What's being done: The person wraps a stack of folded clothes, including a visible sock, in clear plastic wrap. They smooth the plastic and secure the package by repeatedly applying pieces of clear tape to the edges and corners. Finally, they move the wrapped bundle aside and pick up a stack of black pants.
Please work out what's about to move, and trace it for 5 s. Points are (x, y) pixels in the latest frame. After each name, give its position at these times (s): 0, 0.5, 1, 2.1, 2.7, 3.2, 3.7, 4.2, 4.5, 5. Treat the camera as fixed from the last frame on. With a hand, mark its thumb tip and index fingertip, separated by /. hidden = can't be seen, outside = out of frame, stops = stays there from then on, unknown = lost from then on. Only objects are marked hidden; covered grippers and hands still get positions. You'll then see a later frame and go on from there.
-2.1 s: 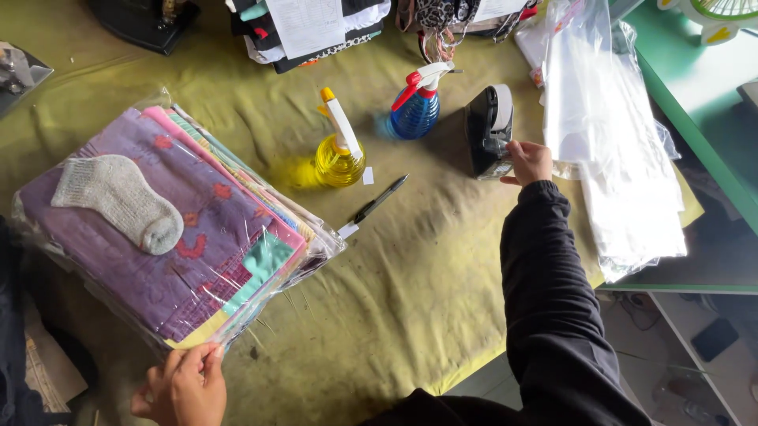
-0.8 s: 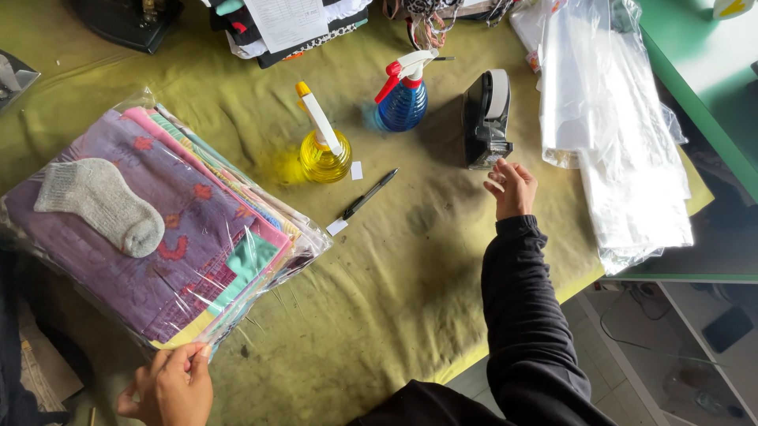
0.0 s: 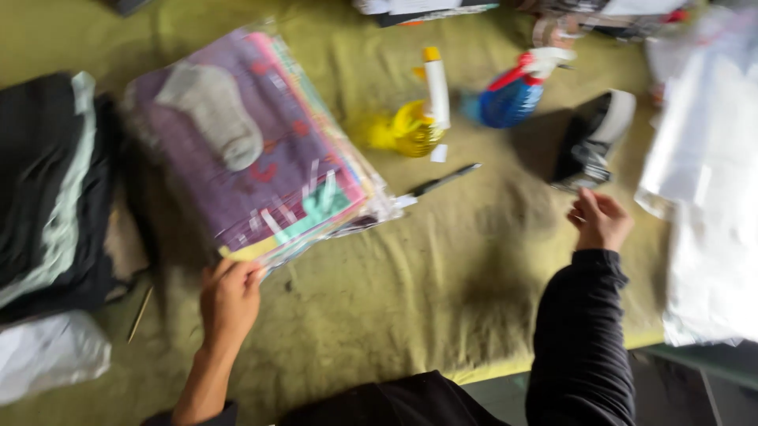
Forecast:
plastic-wrapped stack of folded clothes with a gray sock: (255, 148) (252, 151) (252, 154) (245, 154) (243, 151) (241, 145) (226, 141) (227, 140) (240, 151) (239, 150)
piece of clear tape: (583, 188) (425, 233) (273, 273) hidden hidden hidden hidden hidden hidden hidden
left hand: (258, 274)/(260, 270) (266, 274)/(265, 271) (270, 272)/(266, 271) (263, 271)/(262, 271) (264, 274)/(254, 272) (246, 258)/(177, 250) (319, 251)/(314, 248) (316, 260)/(314, 249) (328, 251)/(343, 268) (333, 248)/(340, 257)
right hand: (582, 188)/(582, 195) (435, 240)/(437, 233) (276, 278)/(273, 266) (271, 260)/(269, 258) (252, 251)/(269, 238) (352, 235)/(345, 213) (334, 250)/(331, 239) (328, 246)/(336, 253) (348, 245)/(344, 249) (348, 268)/(343, 270)

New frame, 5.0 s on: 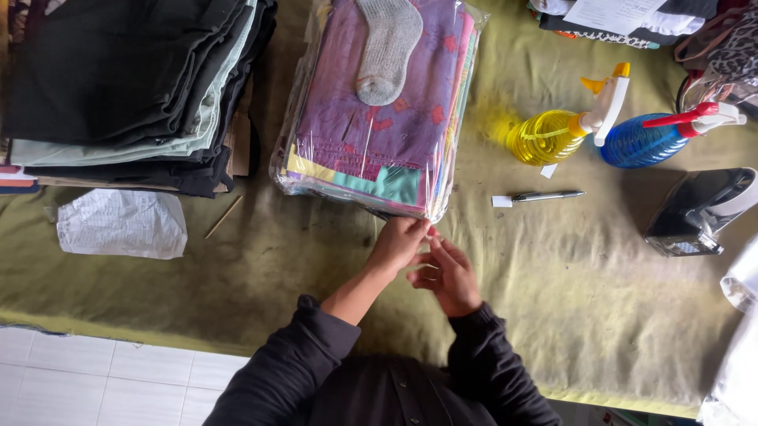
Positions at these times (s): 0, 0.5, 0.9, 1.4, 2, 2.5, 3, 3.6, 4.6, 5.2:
piece of clear tape: hidden hidden hidden hidden hidden hidden hidden hidden (695, 248) (647, 265)
left hand: (431, 218)/(430, 229) (406, 217)/(409, 223) (403, 202)/(396, 210) (389, 208)/(390, 209) (397, 203)/(389, 208) (389, 207)/(391, 203) (418, 209)/(417, 203) (415, 207)/(414, 204) (414, 207)/(413, 204) (414, 204)/(418, 200)
right hand: (433, 242)/(427, 242) (427, 218)/(418, 214) (409, 211)/(417, 210) (408, 217)/(416, 207) (405, 210)/(411, 212) (404, 214)/(408, 213) (431, 205)/(436, 205) (718, 229)/(694, 244) (695, 249)/(687, 256) (649, 260)/(653, 263)

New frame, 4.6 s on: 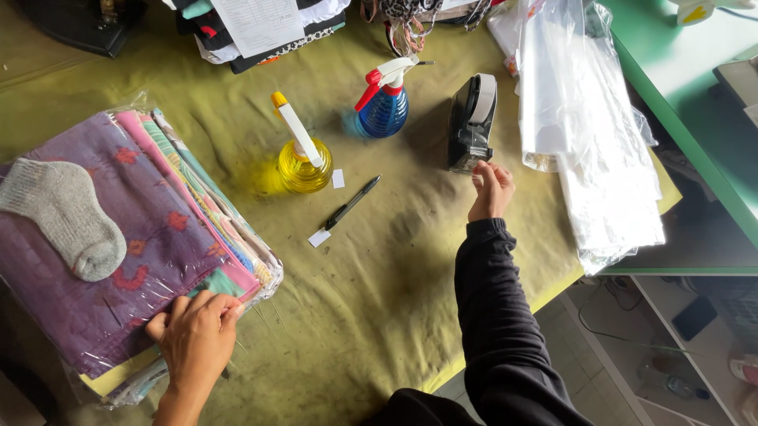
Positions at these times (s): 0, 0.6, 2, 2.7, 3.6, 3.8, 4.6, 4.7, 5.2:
plastic-wrapped stack of folded clothes with a gray sock: (118, 251) (114, 257) (122, 250) (113, 255) (119, 244) (108, 254) (182, 339) (180, 339) (188, 333)
piece of clear tape: (478, 163) (476, 185) (264, 295) hidden hidden hidden hidden hidden hidden
left hand: (239, 312)/(235, 311) (235, 311)/(233, 306) (246, 305)/(238, 309) (243, 302)/(239, 307) (90, 371)/(50, 367) (56, 375)/(33, 366) outside outside (142, 324)/(95, 300)
right hand: (479, 163)/(478, 174) (474, 181)/(478, 180) (263, 301)/(280, 244) (240, 294)/(242, 288) (240, 257)/(246, 206) (226, 278)/(232, 212) (315, 235)/(286, 209) (313, 230)/(302, 230) outside

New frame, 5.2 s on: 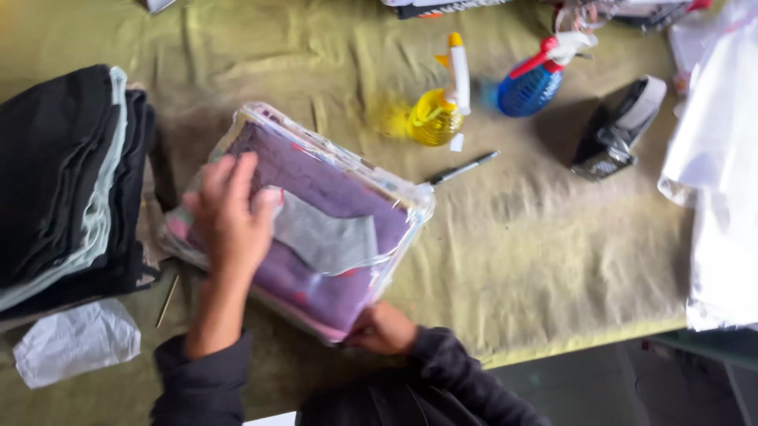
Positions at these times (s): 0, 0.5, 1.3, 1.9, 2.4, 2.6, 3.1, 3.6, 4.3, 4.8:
plastic-wrapped stack of folded clothes with a gray sock: (302, 222) (289, 207) (291, 201) (280, 197) (278, 196) (279, 194) (281, 196) (285, 198) (281, 198) (280, 202)
piece of clear tape: hidden hidden hidden hidden hidden (614, 156) (596, 174) (501, 190) (410, 223) hidden
left hand: (275, 199)/(254, 164) (390, 263)/(377, 198) (400, 264)/(391, 200) (399, 236)/(412, 193) (400, 229)/(406, 187) (400, 228)/(406, 186) (397, 228)/(405, 186) (403, 227)/(407, 181) (401, 224)/(408, 184) (412, 233)/(409, 184)
right hand: (349, 342)/(343, 339) (406, 250)/(396, 213) (508, 203)/(513, 192) (618, 139)/(618, 148) (636, 148)/(637, 157) (618, 163)/(621, 169) (597, 170)/(596, 179) (507, 199)/(505, 198) (413, 225)/(409, 227) (393, 243)/(397, 245)

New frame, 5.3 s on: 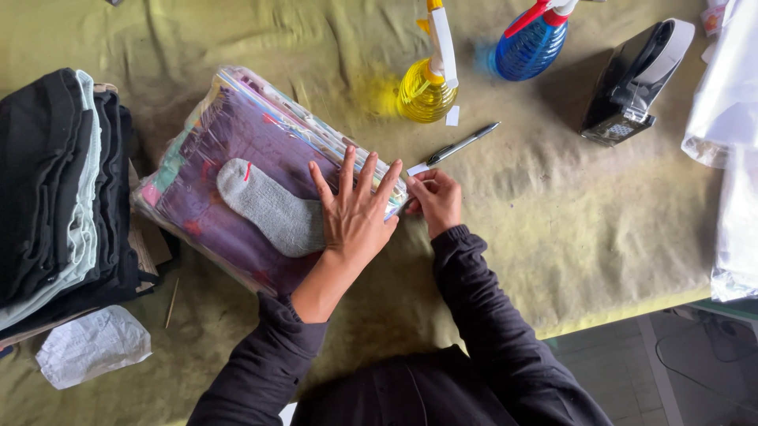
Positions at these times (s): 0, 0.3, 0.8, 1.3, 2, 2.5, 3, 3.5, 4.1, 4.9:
plastic-wrapped stack of folded clothes with a gray sock: (269, 193) (268, 193) (263, 193) (258, 179) (243, 151) (240, 153) (243, 154) (246, 153) stops
piece of clear tape: hidden hidden hidden hidden hidden hidden (608, 129) (632, 137) (391, 213) (363, 161)
left hand: (394, 220)/(398, 164) (395, 222)/(399, 163) (386, 225)/(397, 172) (348, 234)/(368, 212) (351, 200)/(343, 147) (350, 203)/(342, 151) (351, 204)/(343, 152) (356, 214)/(349, 151) (379, 214)/(377, 204) (386, 209)/(379, 202)
right hand: (413, 177)/(415, 180) (412, 183)/(405, 201) (404, 152)/(395, 169) (673, 113)/(671, 106) (651, 116)/(659, 113) (624, 126)/(622, 139) (613, 132)/(624, 143) (635, 133)/(639, 138) (416, 231)/(401, 214) (380, 189)/(363, 157)

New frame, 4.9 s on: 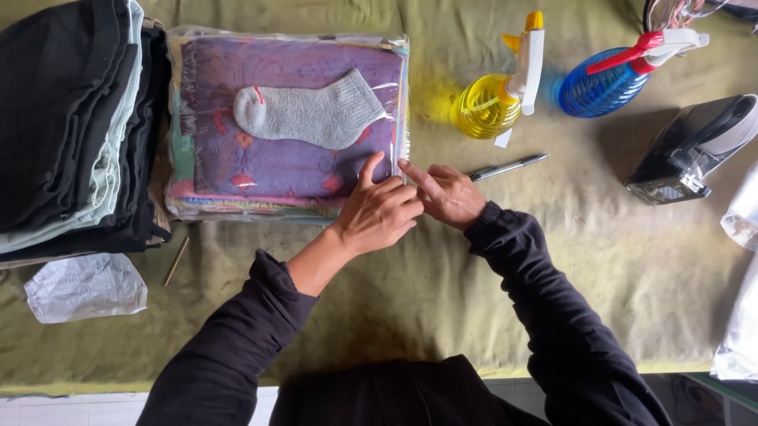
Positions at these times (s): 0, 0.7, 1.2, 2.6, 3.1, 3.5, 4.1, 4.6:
plastic-wrapped stack of folded clothes with a gray sock: (288, 124) (289, 122) (289, 122) (315, 207) (303, 151) (296, 143) stops
thin wooden stick: (176, 260) (176, 260) (176, 260) (176, 260) (176, 260) (184, 251) (353, 246) (402, 77)
left hand: (414, 219)/(410, 211) (345, 211)/(341, 196) (313, 242)/(286, 227) (225, 262)/(216, 231) (227, 228)/(216, 208) (190, 269)/(180, 267) (340, 267)/(325, 253) (290, 217)/(260, 179)
right hand: (412, 197)/(405, 162) (432, 138)/(433, 111) (462, 186)/(451, 156) (432, 188)/(426, 168) (388, 185)/(393, 159) (443, 190)/(445, 179) (363, 242)/(358, 245) (407, 74)/(423, 64)

